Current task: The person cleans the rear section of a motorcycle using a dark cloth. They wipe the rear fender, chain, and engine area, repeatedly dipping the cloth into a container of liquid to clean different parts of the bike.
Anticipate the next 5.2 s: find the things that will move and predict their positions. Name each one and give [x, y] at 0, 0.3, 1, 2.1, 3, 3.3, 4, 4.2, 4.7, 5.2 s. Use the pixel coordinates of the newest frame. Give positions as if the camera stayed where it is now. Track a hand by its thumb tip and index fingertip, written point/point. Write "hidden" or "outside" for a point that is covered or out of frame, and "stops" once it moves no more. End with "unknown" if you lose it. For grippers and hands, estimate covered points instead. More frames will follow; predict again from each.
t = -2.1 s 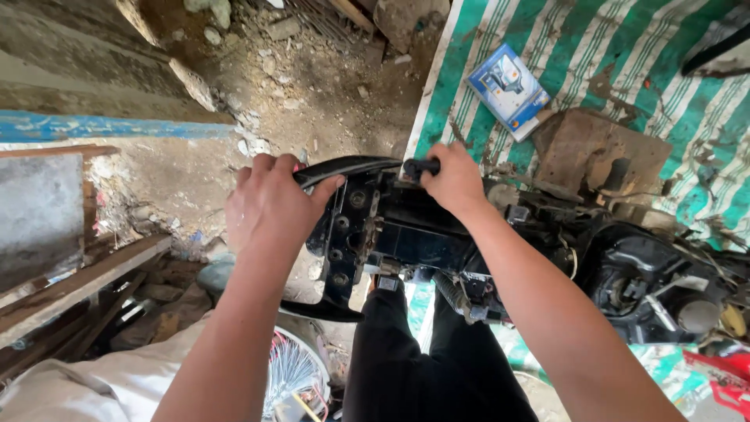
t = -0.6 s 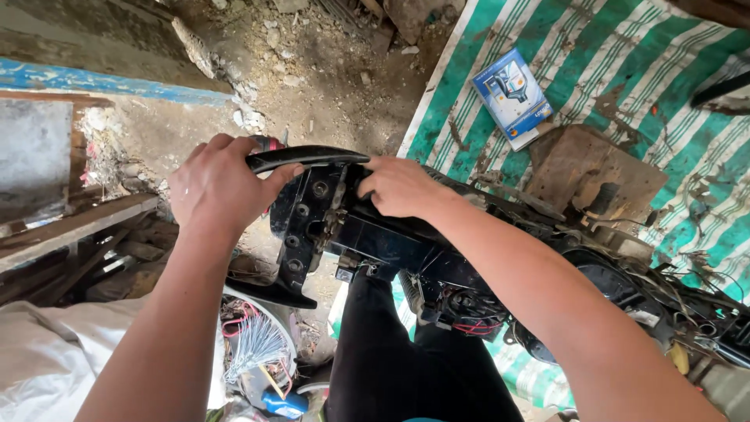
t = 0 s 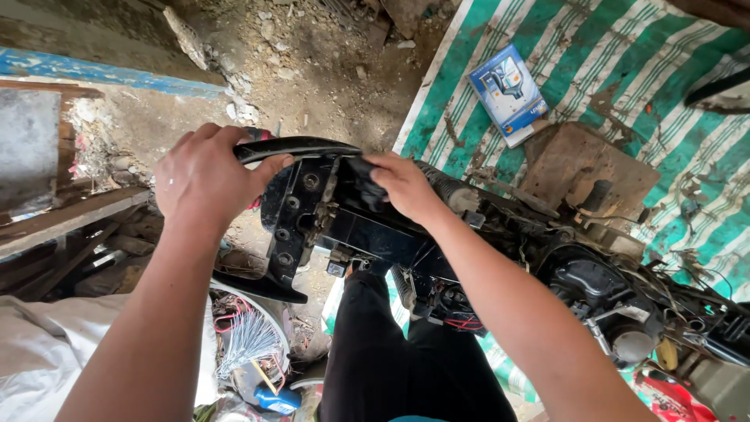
dark cloth: [367, 182] [354, 201] [346, 187] [397, 249] [314, 277] [347, 341] outside [497, 385] [452, 304] [455, 313]
left hand: [287, 161]/[245, 143] [286, 160]/[246, 144] [286, 160]/[248, 149] [290, 154]/[245, 163] [300, 155]/[241, 179] [304, 152]/[250, 150] [308, 343]/[306, 309] outside/[402, 405] [445, 366]/[448, 353] [433, 356]/[433, 338]
right hand: [370, 180]/[355, 165] [351, 209]/[346, 195] [333, 189]/[337, 167] [429, 255]/[425, 237] [305, 281]/[310, 269] [361, 349]/[366, 341] outside [496, 397]/[501, 383] [451, 315]/[454, 304] [447, 296]/[455, 286]

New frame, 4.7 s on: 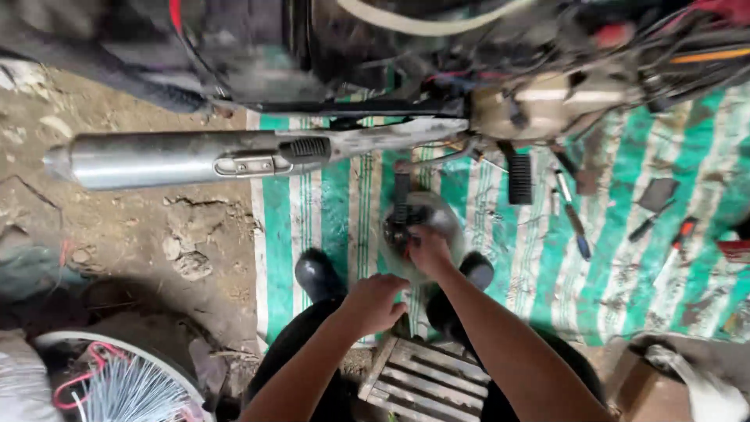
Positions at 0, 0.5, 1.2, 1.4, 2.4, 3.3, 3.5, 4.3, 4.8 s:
dark cloth: [408, 229] [411, 235] [418, 245] [417, 228] [452, 254] [439, 245] [439, 245] [450, 243] [441, 240]
left hand: [406, 308]/[409, 288] [389, 305]/[386, 279] [415, 289]/[405, 267] [415, 292]/[406, 271] [425, 258]/[429, 245] [440, 253]/[442, 250] [433, 249]/[435, 230] [430, 254]/[431, 245] [417, 240]/[417, 228]
right hand: [411, 244]/[412, 229] [409, 231]/[416, 216] [420, 254]/[428, 245] [418, 226]/[431, 229] [468, 261]/[468, 247] [445, 242]/[449, 250] [455, 234]/[460, 246] [481, 227]/[467, 224] [459, 242]/[460, 233]

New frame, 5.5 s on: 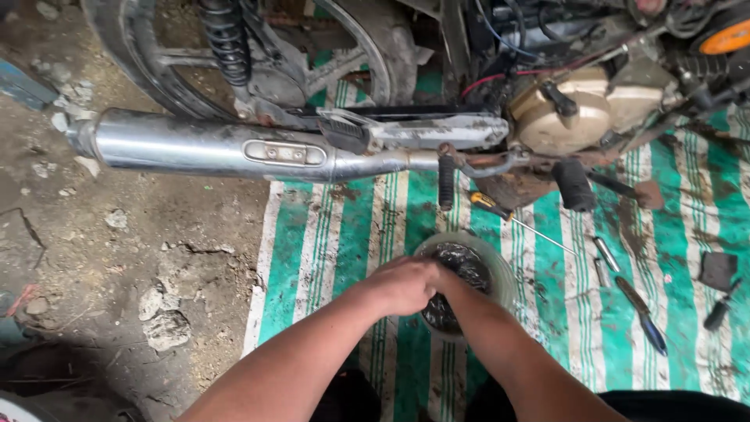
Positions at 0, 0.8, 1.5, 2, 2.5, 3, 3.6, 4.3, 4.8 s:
dark cloth: [477, 267] [474, 271] [465, 282] [490, 281] [462, 272] [455, 283] [491, 288] [490, 311] [478, 307]
left hand: [430, 290]/[437, 286] [414, 288]/[430, 276] [451, 299]/[451, 264] [469, 265]/[468, 243] [445, 268]/[450, 242] [434, 288]/[437, 273] [479, 309]/[465, 274] [509, 258]/[502, 274] [488, 257]/[475, 265]
right hand: [399, 264]/[405, 259] [478, 253]/[480, 254] [471, 265]/[465, 269] [512, 310]/[511, 294] [461, 261]/[461, 254] [447, 281]/[447, 266] [525, 268]/[512, 276] [469, 314]/[470, 310] [468, 309]/[473, 289]

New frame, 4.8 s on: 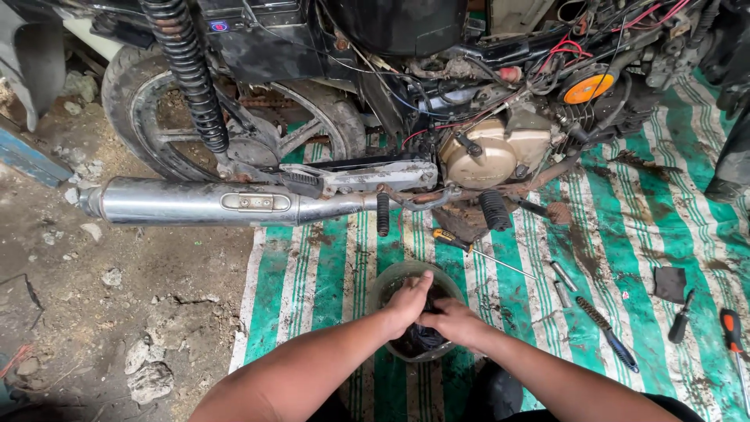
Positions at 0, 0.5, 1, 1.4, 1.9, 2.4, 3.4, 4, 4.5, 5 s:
dark cloth: [429, 319] [445, 296] [375, 96] [368, 102] [371, 101] [369, 99] [378, 107] [393, 114] [437, 163] [415, 199]
left hand: [429, 271]/[426, 283] [426, 344]/[424, 336] [415, 341]/[418, 337] [406, 334]/[398, 345] [402, 327]/[406, 338] [400, 340]/[408, 343] [404, 343]/[415, 331] [414, 339]/[420, 327] [418, 215]/[397, 210] [401, 205]/[396, 193]
right hand: [418, 319]/[426, 305] [441, 295]/[444, 284] [370, 109]/[380, 97] [375, 120]/[371, 94] [374, 111]/[374, 96] [375, 106]/[373, 88] [385, 129]/[382, 93] [395, 111]/[401, 106] [473, 147]/[470, 135] [440, 202]/[444, 189]

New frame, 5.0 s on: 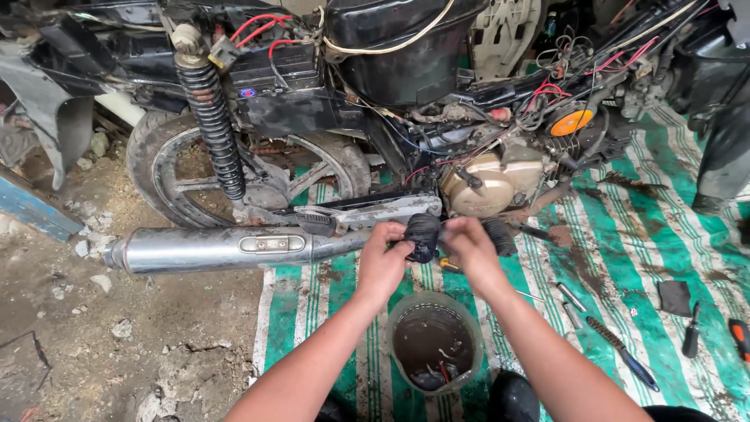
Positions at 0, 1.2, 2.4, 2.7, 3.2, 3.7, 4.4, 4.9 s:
dark cloth: [423, 236] [382, 136] [413, 175] [391, 196] [349, 144] [330, 145] [352, 154] [355, 144]
left hand: [411, 242]/[405, 231] [410, 294]/[395, 266] [420, 279]/[410, 259] [385, 226]/[381, 220] [328, 141]/[315, 136] [357, 142]/[347, 132] [365, 170]/[361, 149] [369, 147]/[371, 136]
right hand: [447, 237]/[449, 224] [389, 158]/[386, 129] [415, 183]/[416, 170] [397, 199]/[401, 184] [454, 318]/[438, 305] [481, 328]/[471, 308] [480, 332]/[470, 313] [493, 335]/[484, 315]

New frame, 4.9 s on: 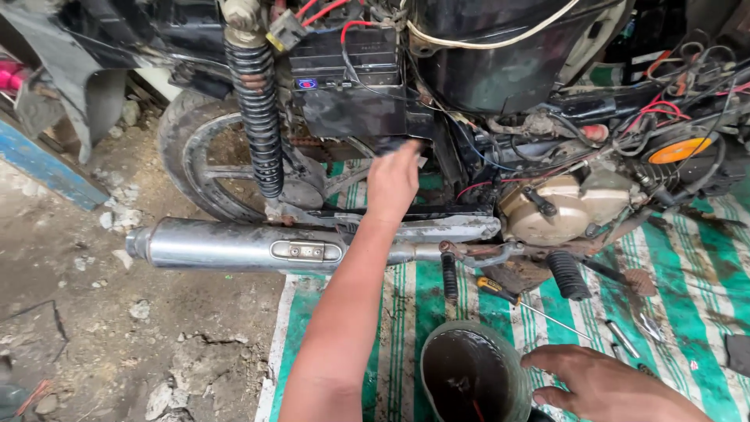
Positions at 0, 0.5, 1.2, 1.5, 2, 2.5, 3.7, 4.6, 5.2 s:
dark cloth: [391, 148] [359, 162] [324, 158] [318, 146] [305, 144] [284, 117] [213, 86] [292, 110] [238, 80]
left hand: [407, 153]/[411, 140] [333, 152]/[318, 147] [315, 146]/[315, 136] [309, 130]/[319, 122] [322, 144]/[322, 144] [307, 127]/[287, 118] [231, 114]/[214, 85] [294, 137]/[289, 100] [249, 84]/[234, 89]
right hand: [533, 394]/[520, 364] [537, 402]/[521, 369] [528, 394]/[517, 369] [526, 388]/[516, 366] [525, 383]/[515, 359] [532, 388]/[517, 359] [531, 386]/[516, 350] [516, 374]/[509, 354] [522, 390]/[510, 369]

